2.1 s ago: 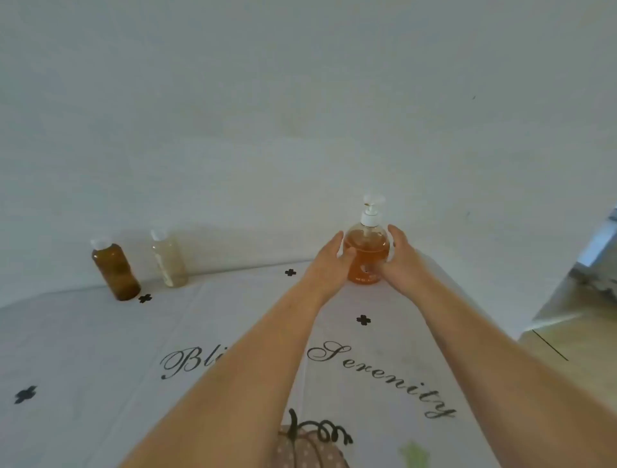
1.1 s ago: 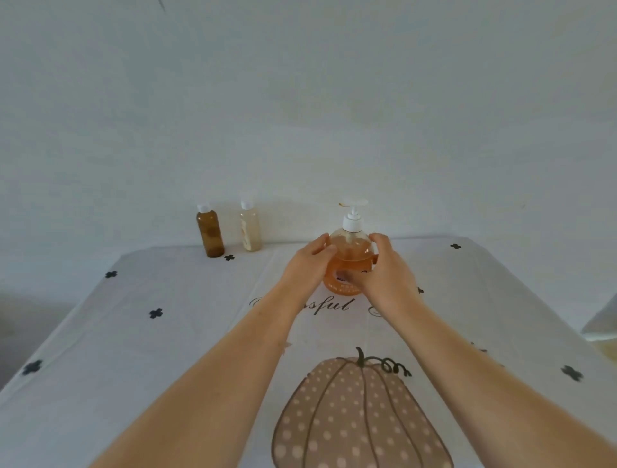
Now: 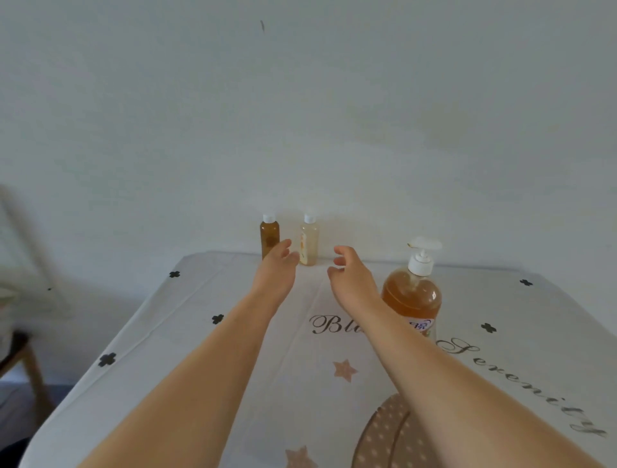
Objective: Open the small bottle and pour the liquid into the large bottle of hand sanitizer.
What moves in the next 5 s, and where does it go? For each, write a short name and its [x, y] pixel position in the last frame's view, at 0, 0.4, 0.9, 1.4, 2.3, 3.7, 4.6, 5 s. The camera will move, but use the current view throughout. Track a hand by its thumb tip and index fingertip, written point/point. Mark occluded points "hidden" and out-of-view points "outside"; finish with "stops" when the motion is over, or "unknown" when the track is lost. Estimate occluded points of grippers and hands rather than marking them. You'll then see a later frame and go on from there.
small clear yellowish bottle: [308, 243] [313, 241] [309, 268] [340, 299] [372, 340] [359, 308] [370, 268] [371, 262]
small white bottle cap: [309, 218] [313, 218] [313, 236] [372, 289] [412, 319] hidden [463, 332] [463, 332]
left hand: [295, 252]/[290, 238] [307, 239]/[298, 227] [314, 248]/[307, 247] [371, 310]/[352, 284] [413, 334]/[395, 317] [382, 310]/[365, 285] [398, 277]/[381, 246] [390, 272]/[382, 239]
right hand: [335, 267]/[335, 244] [323, 253]/[323, 231] [333, 272]/[321, 257] [380, 257]/[389, 305] [421, 292]/[416, 310] [465, 330]/[460, 305] [415, 223]/[402, 237] [412, 223]/[410, 247]

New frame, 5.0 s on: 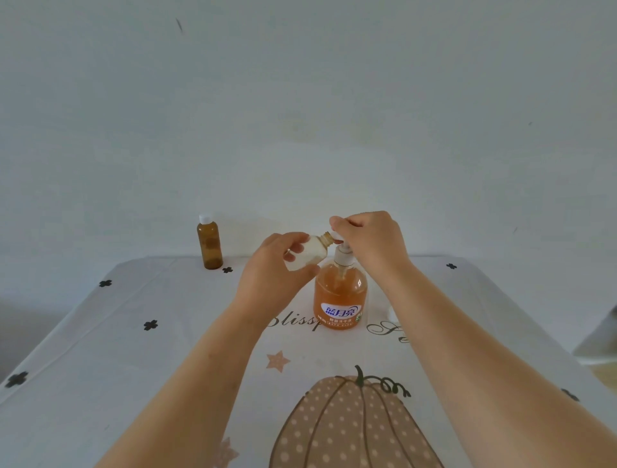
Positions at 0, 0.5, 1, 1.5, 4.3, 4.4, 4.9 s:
right hand: [334, 216]/[335, 239] [331, 214]/[330, 224] [338, 238]/[331, 242] [326, 220]/[323, 232] unknown

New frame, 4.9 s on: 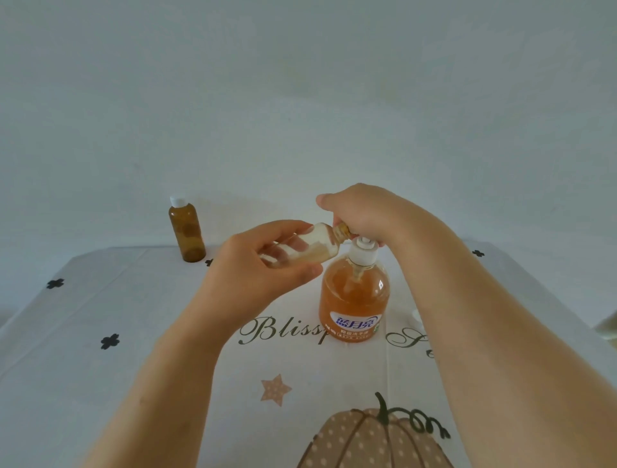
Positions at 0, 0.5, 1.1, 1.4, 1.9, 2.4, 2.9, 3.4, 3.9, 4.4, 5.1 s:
left hand: [320, 267]/[316, 230] [320, 269]/[315, 228] [323, 264]/[316, 222] [321, 266]/[316, 228] [321, 265]/[316, 223] [322, 263]/[315, 223] [322, 271]/[317, 230] [325, 264]/[317, 221] [323, 264]/[316, 220] [320, 270]/[317, 228] [317, 259]/[308, 216]
right hand: [328, 199]/[337, 231] [335, 207]/[333, 228] [327, 190]/[337, 224] [336, 206]/[333, 226] [333, 203]/[333, 225] [323, 195]/[336, 224] [326, 197]/[332, 227] [334, 183]/[331, 226] [332, 179]/[331, 215] [345, 202]/[336, 220] [348, 198]/[342, 224]

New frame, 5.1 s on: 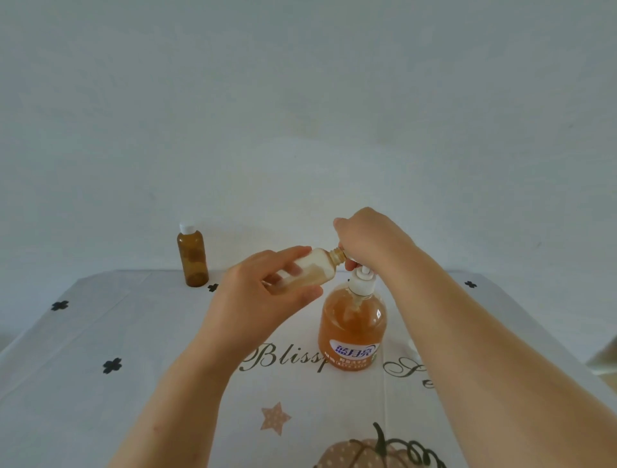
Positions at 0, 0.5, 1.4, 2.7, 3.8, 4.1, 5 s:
left hand: [320, 288]/[312, 247] [310, 296]/[305, 260] [315, 293]/[299, 262] [310, 286]/[301, 253] [315, 288]/[304, 253] stops
right hand: [348, 230]/[342, 254] [338, 235]/[334, 248] [328, 212]/[331, 253] [325, 210]/[330, 251] [320, 215]/[329, 255] stops

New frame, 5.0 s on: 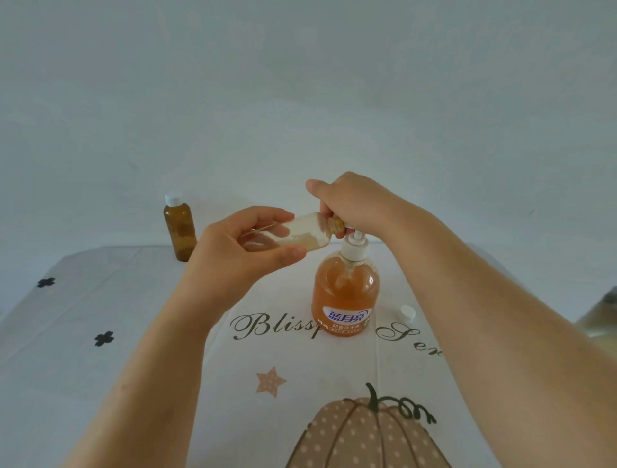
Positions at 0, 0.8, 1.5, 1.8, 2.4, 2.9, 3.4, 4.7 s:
right hand: [309, 179]/[321, 224] [307, 193]/[318, 235] [319, 172]/[325, 224] [314, 186]/[325, 233] [321, 170]/[325, 221] [317, 186]/[323, 227] [313, 183]/[321, 224] [317, 196]/[327, 222]

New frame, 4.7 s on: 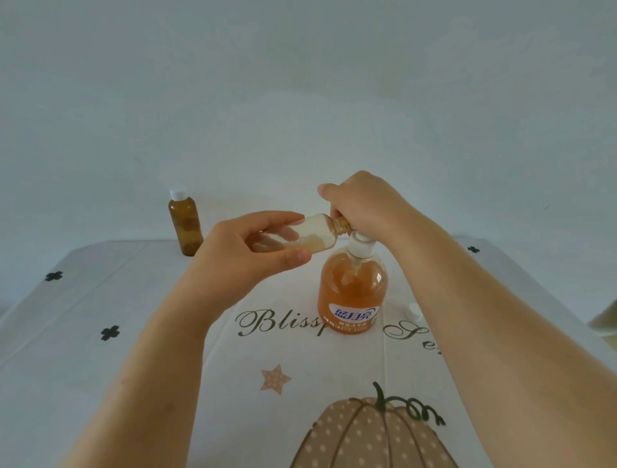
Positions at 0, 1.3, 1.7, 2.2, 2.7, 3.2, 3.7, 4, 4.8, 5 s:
right hand: [324, 190]/[333, 217] [317, 173]/[331, 213] [315, 171]/[332, 217] [322, 183]/[333, 219] [323, 174]/[337, 217] [320, 190]/[332, 219] [321, 181]/[333, 214] [317, 182]/[333, 218] [319, 189]/[333, 215] [322, 178]/[336, 219]

